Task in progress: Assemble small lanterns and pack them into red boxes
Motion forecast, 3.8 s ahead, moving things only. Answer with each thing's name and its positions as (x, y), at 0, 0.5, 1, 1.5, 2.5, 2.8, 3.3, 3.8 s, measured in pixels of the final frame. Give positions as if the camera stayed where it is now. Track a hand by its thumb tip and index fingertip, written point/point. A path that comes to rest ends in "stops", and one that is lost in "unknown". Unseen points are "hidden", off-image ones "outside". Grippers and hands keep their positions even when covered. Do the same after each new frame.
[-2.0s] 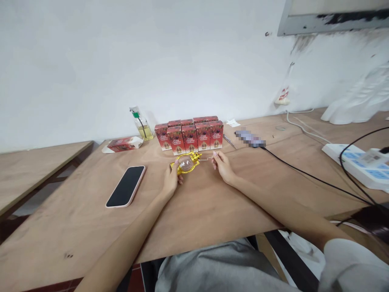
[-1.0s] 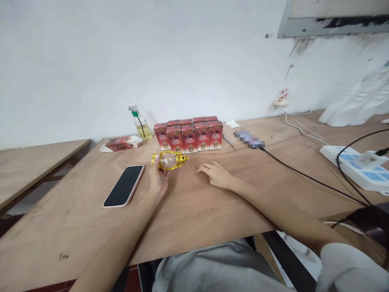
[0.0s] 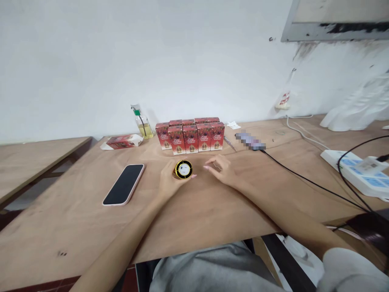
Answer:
gold mini lantern: (184, 169) (190, 178) (191, 179) (188, 173) (192, 177) (182, 171) (185, 172) (185, 172)
small white battery cover: (184, 170) (194, 179) (196, 179) (191, 173) (196, 177) (183, 170) (186, 172) (187, 171)
small white pull tab: hidden hidden hidden (196, 178) (202, 176) (216, 158) (214, 160) (213, 163)
left hand: (193, 175)/(186, 160) (196, 179)/(196, 167) (195, 180)/(196, 169) (191, 177)/(190, 165) (196, 182)/(192, 171) (189, 173)/(179, 167) (192, 174)/(183, 166) (192, 175)/(184, 167)
right hand: (206, 167)/(206, 165) (197, 176)/(198, 176) (199, 174)/(198, 177) (198, 175)/(199, 178) (203, 174)/(204, 179) (216, 153)/(221, 160) (214, 156)/(217, 162) (213, 160)/(216, 165)

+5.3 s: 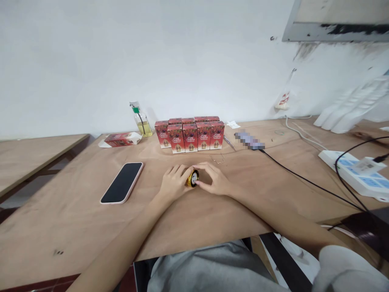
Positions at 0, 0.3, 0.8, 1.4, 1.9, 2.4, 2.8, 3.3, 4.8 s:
gold mini lantern: (191, 178) (191, 178) (190, 178) (193, 180) (191, 178) (191, 179) (191, 177) (190, 176) (181, 170)
small white battery cover: (194, 178) (194, 178) hidden hidden (195, 178) (195, 179) (195, 177) (194, 176) (226, 176)
left hand: (195, 180)/(193, 169) (196, 181)/(193, 170) (193, 180)/(192, 171) (198, 181)/(193, 174) (195, 181)/(192, 171) (194, 180)/(193, 171) (192, 179)/(192, 170) (192, 178)/(190, 170) (185, 173)/(179, 165)
right hand: (197, 182)/(193, 168) (197, 183)/(193, 169) (199, 183)/(193, 171) (201, 175)/(194, 172) (197, 183)/(192, 170) (198, 182)/(193, 171) (197, 183)/(195, 176) (198, 181)/(193, 176) (198, 190)/(199, 184)

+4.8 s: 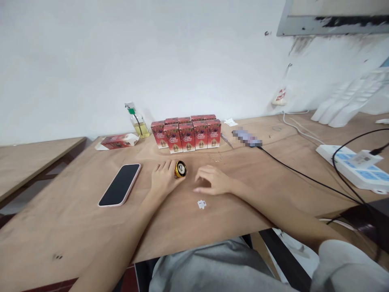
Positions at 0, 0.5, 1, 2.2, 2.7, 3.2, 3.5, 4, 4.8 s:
gold mini lantern: (179, 170) (179, 169) (180, 169) (185, 175) (188, 176) (191, 178) (192, 177) (192, 176) (192, 174)
left hand: (183, 173)/(177, 165) (183, 172)/(176, 165) (183, 173)/(177, 165) (191, 178)/(185, 169) (192, 179)/(187, 170) (196, 180)/(190, 173) (194, 180)/(192, 172) (195, 179)/(191, 170) (192, 178)/(193, 165)
right hand: (196, 189)/(197, 184) (190, 202)/(199, 198) (207, 164)/(214, 170) (212, 159)/(215, 161) (198, 174)/(197, 166) (196, 180)/(191, 172) (197, 179)/(193, 171) (197, 178)/(193, 169) (198, 177)/(193, 166)

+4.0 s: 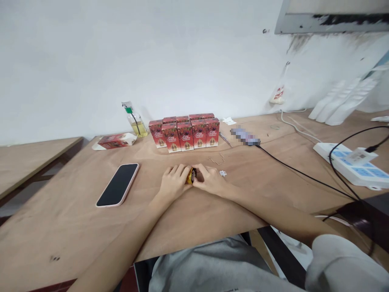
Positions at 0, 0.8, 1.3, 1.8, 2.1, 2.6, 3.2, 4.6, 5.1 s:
gold mini lantern: (190, 175) (191, 173) (188, 171) (177, 168) (180, 165) (156, 160) (161, 156) (186, 152) (186, 152)
red lantern box: (171, 138) (171, 138) (171, 138) (171, 138) (171, 138) (171, 138) (171, 138) (169, 138) (159, 172)
left hand: (193, 178)/(189, 169) (190, 178)/(191, 164) (190, 174)/(184, 166) (184, 170)/(190, 164) (186, 171)/(196, 167) (165, 163)/(173, 156) (174, 164)/(182, 161) (173, 144)/(168, 130) (146, 148)/(140, 143)
right hand: (196, 177)/(192, 168) (196, 176)/(191, 165) (199, 175)/(193, 167) (213, 181)/(205, 171) (223, 221)/(209, 194) (180, 172)/(176, 168) (199, 158)/(192, 154) (186, 190)/(176, 188) (184, 185)/(189, 163)

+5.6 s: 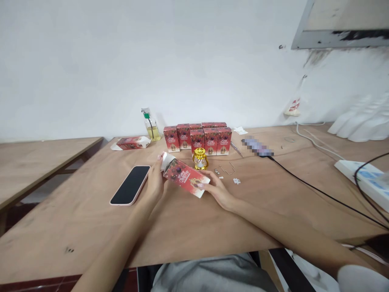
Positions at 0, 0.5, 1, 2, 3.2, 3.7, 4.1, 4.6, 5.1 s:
red lantern box: (185, 176) (201, 171) (205, 173) (185, 179) (168, 152) stops
black mini lantern: hidden hidden hidden (160, 170) (168, 167) (191, 186) (195, 178) (193, 181) (201, 177)
left hand: (163, 156)/(169, 161) (173, 170)/(176, 165) (179, 175)/(188, 178) (154, 161)/(154, 162) (157, 157)/(162, 159) (187, 174)/(189, 173) (190, 179)/(185, 166) (182, 171)/(183, 166) (193, 189)/(194, 167)
right hand: (198, 185)/(200, 173) (216, 166)/(208, 166) (221, 165)/(214, 166) (202, 182)/(203, 171) (191, 190)/(194, 178) (194, 200)/(200, 176) (195, 190)/(200, 174) (195, 193)/(196, 175) (199, 187)/(204, 171)

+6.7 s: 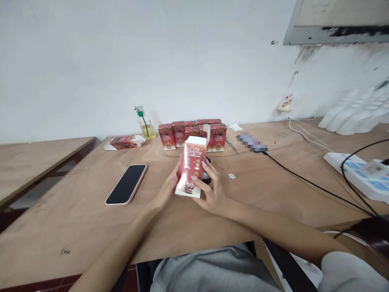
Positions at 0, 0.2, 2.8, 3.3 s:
red lantern box: (191, 169) (195, 170) hidden (121, 150)
left hand: (180, 175)/(188, 162) (194, 195)/(191, 160) unknown
right hand: (191, 193)/(193, 178) (192, 192)/(192, 177) (194, 204)/(183, 194) (201, 182)/(206, 164)

